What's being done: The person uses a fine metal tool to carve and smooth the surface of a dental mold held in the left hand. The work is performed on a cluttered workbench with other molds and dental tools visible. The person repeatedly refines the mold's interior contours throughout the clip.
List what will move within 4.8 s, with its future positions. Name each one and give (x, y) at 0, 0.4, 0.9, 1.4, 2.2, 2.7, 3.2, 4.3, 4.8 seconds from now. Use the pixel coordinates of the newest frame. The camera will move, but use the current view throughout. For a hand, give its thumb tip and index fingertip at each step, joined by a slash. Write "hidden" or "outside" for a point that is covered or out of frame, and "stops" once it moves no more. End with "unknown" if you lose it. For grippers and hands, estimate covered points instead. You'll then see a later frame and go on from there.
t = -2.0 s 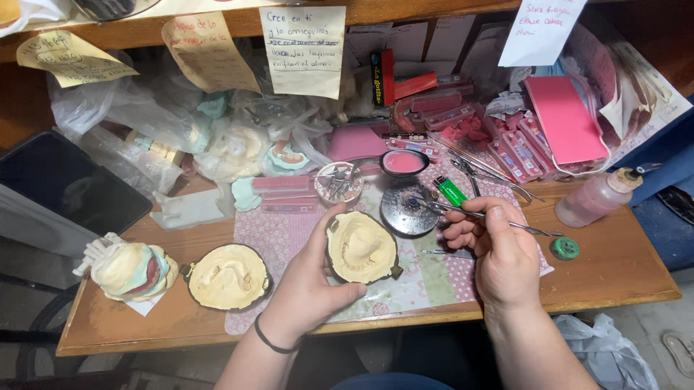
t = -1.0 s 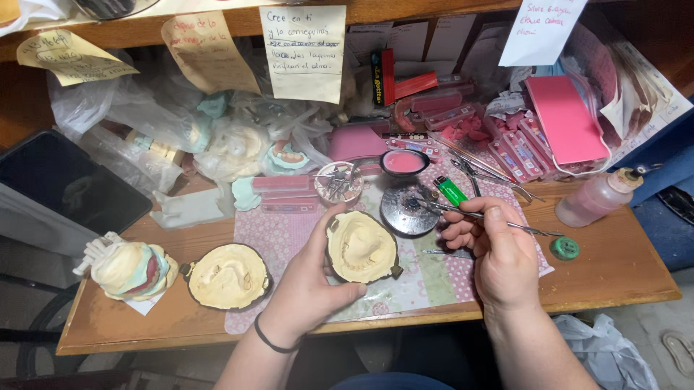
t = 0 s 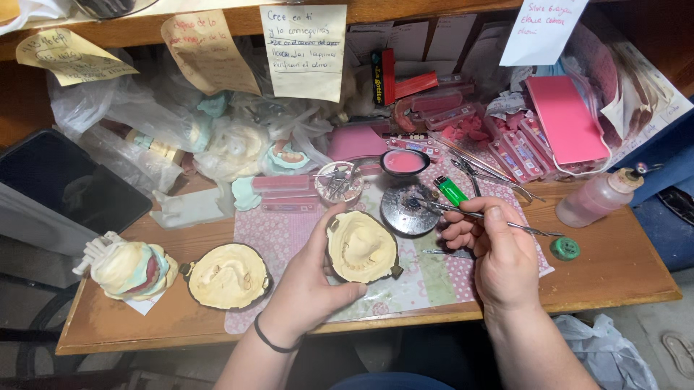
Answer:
thin metal carving tool: (490, 219) (490, 218) (490, 219) (491, 219) (489, 219) (490, 219) (491, 219) (491, 219) (441, 283)
right hand: (492, 207)/(466, 207) (492, 207)/(466, 208) (492, 207)/(466, 207) (492, 207)/(466, 207) (490, 206)/(464, 208) (491, 207)/(465, 208) (491, 207)/(466, 207) (492, 207)/(466, 207) (450, 284)/(431, 280)

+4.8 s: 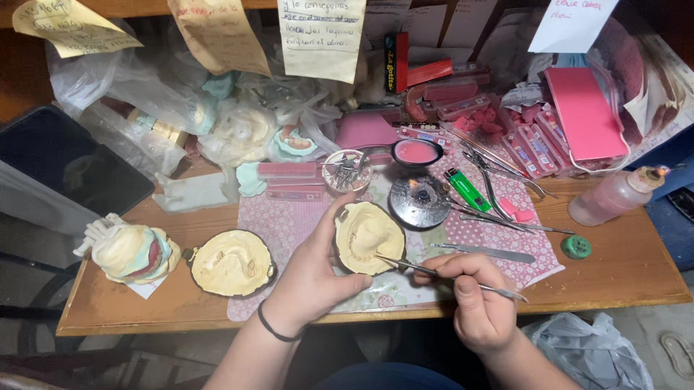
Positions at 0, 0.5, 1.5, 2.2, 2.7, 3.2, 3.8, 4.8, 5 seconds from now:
thin metal carving tool: (452, 277) (448, 277) (406, 257) (411, 272) (411, 240) (423, 250) (445, 262) (450, 259) (450, 258)
right hand: (461, 279)/(442, 274) (455, 279)/(438, 277) (388, 254)/(408, 264) (397, 272)/(387, 273) (395, 241)/(398, 254) (407, 239)/(421, 269) (438, 260)/(409, 256) (442, 254)/(415, 254) (447, 253)/(420, 255)

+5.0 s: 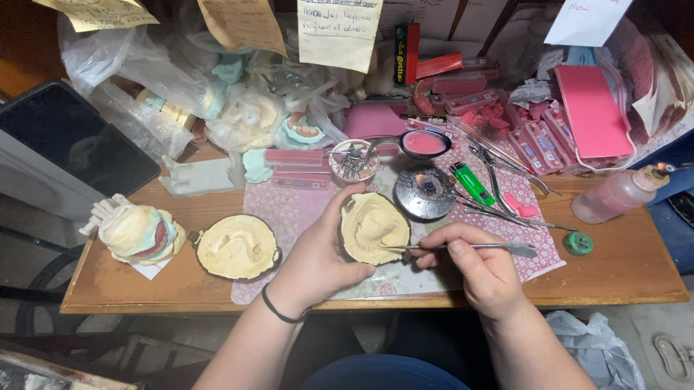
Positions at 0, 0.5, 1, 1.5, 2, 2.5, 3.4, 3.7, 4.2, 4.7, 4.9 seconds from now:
thin metal carving tool: (454, 247) (451, 251) (505, 208) stops
right hand: (453, 242)/(424, 243) (446, 250)/(419, 250) (496, 197)/(471, 194) (508, 196)/(484, 195) (514, 195)/(485, 195) stops

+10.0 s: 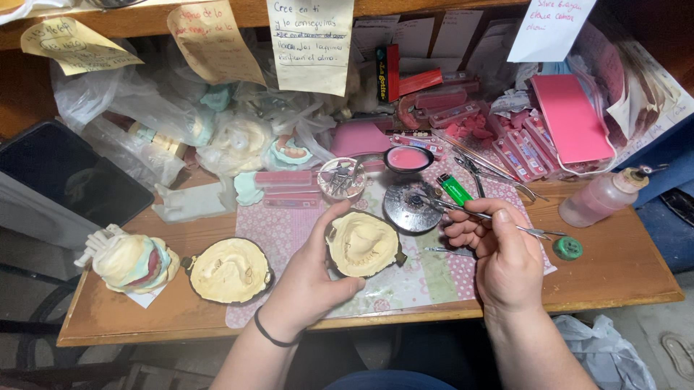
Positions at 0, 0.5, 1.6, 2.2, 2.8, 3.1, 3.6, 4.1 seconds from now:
thin metal carving tool: (493, 218) (495, 217) (494, 218) (495, 217) (495, 217) (495, 218) (439, 277) (437, 278)
right hand: (499, 210)/(470, 208) (499, 210)/(471, 208) (500, 209)/(471, 208) (499, 209)/(471, 208) (500, 209)/(471, 208) (501, 210)/(471, 208) (450, 276)/(426, 274) (446, 275)/(426, 276)

